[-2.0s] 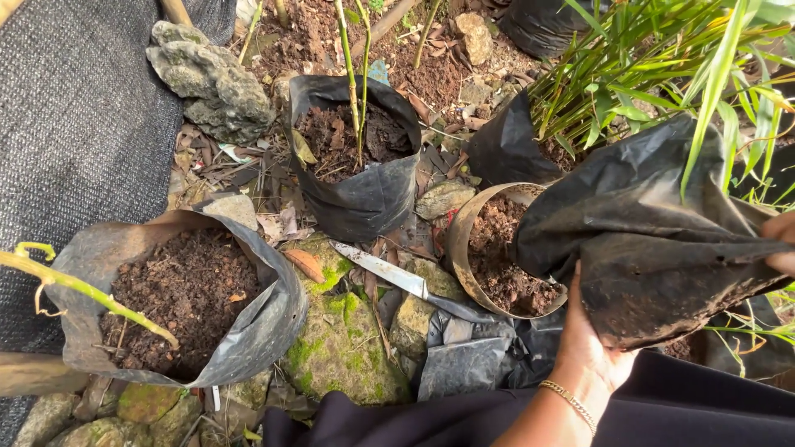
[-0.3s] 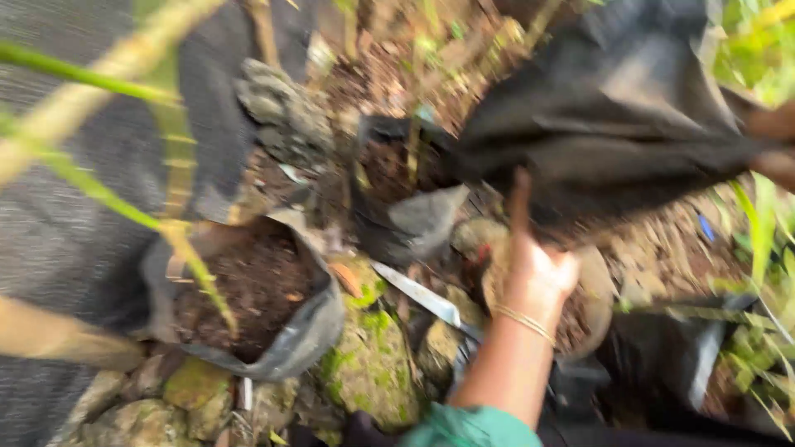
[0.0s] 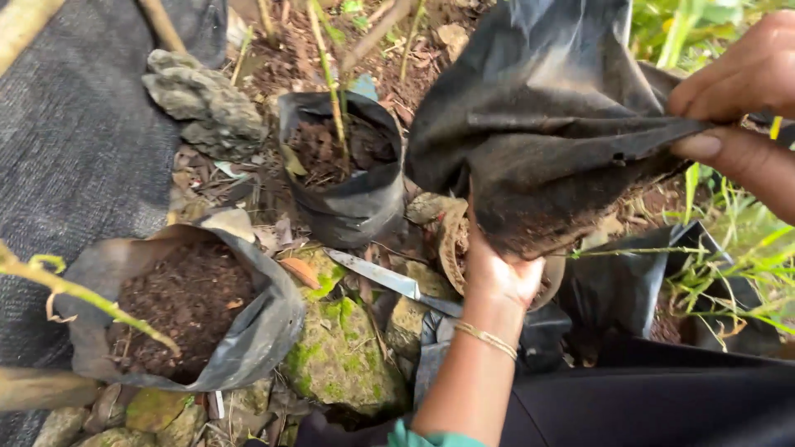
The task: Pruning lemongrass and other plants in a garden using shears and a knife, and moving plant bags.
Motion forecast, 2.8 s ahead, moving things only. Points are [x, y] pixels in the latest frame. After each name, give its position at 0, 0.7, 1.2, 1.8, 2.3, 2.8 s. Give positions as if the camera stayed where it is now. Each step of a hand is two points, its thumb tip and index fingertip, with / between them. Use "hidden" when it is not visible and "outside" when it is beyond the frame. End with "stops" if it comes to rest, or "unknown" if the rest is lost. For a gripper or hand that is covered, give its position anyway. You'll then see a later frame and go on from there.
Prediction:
empty black plastic plant bag: [547, 130] [521, 237] [509, 244] [516, 243] [532, 231] [514, 226]
left hand: [458, 178]/[502, 162] [469, 269]/[537, 247] [481, 290]/[485, 305] [520, 288]/[516, 304] [531, 260]/[529, 279] [505, 226]/[501, 237]
right hand: [678, 142]/[680, 126] [537, 183]/[547, 184] [527, 193]/[540, 197] [526, 170]/[534, 176] [549, 158]/[563, 161] [540, 260]/[512, 180]

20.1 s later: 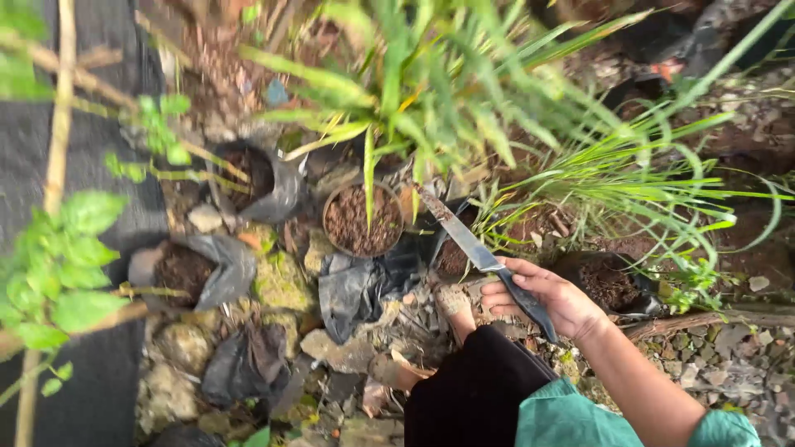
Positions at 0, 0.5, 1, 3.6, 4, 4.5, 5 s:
knife with black handle: [482, 258] [607, 281] [631, 284] [766, 393] outside outside outside
right hand: [518, 279]/[494, 260] [619, 282]/[610, 268] [644, 310]/[643, 299] [768, 416]/[761, 402] outside outside outside

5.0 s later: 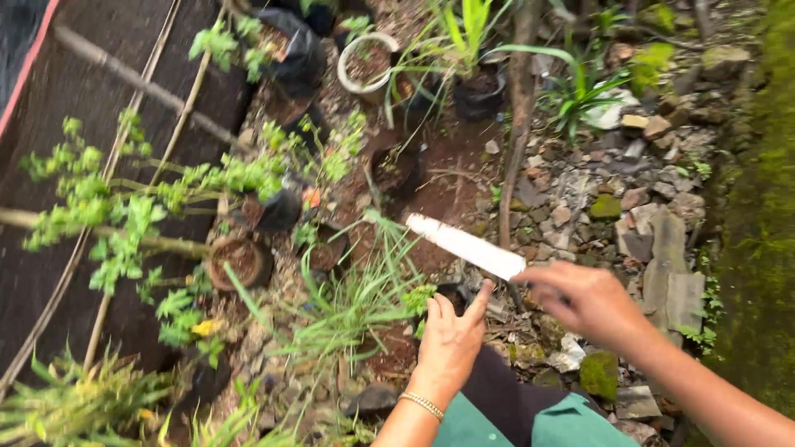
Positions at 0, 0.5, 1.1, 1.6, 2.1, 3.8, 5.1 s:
knife with black handle: [494, 260] [647, 170] [660, 59] outside [493, 34] hidden hidden
dark pruning shears: hidden hidden hidden hidden hidden [549, 101] [567, 33]
left hand: [467, 331]/[482, 308] [543, 237]/[543, 238] [522, 158]/[523, 152] [583, 61]/[596, 87] [509, 41]/[511, 49] unknown
right hand: [539, 294]/[515, 279] [670, 201]/[658, 186] [696, 83]/[675, 74] [654, 11]/[643, 1] [547, 15]/[523, 5] [553, 111]/[553, 112] [558, 34]/[569, 53]

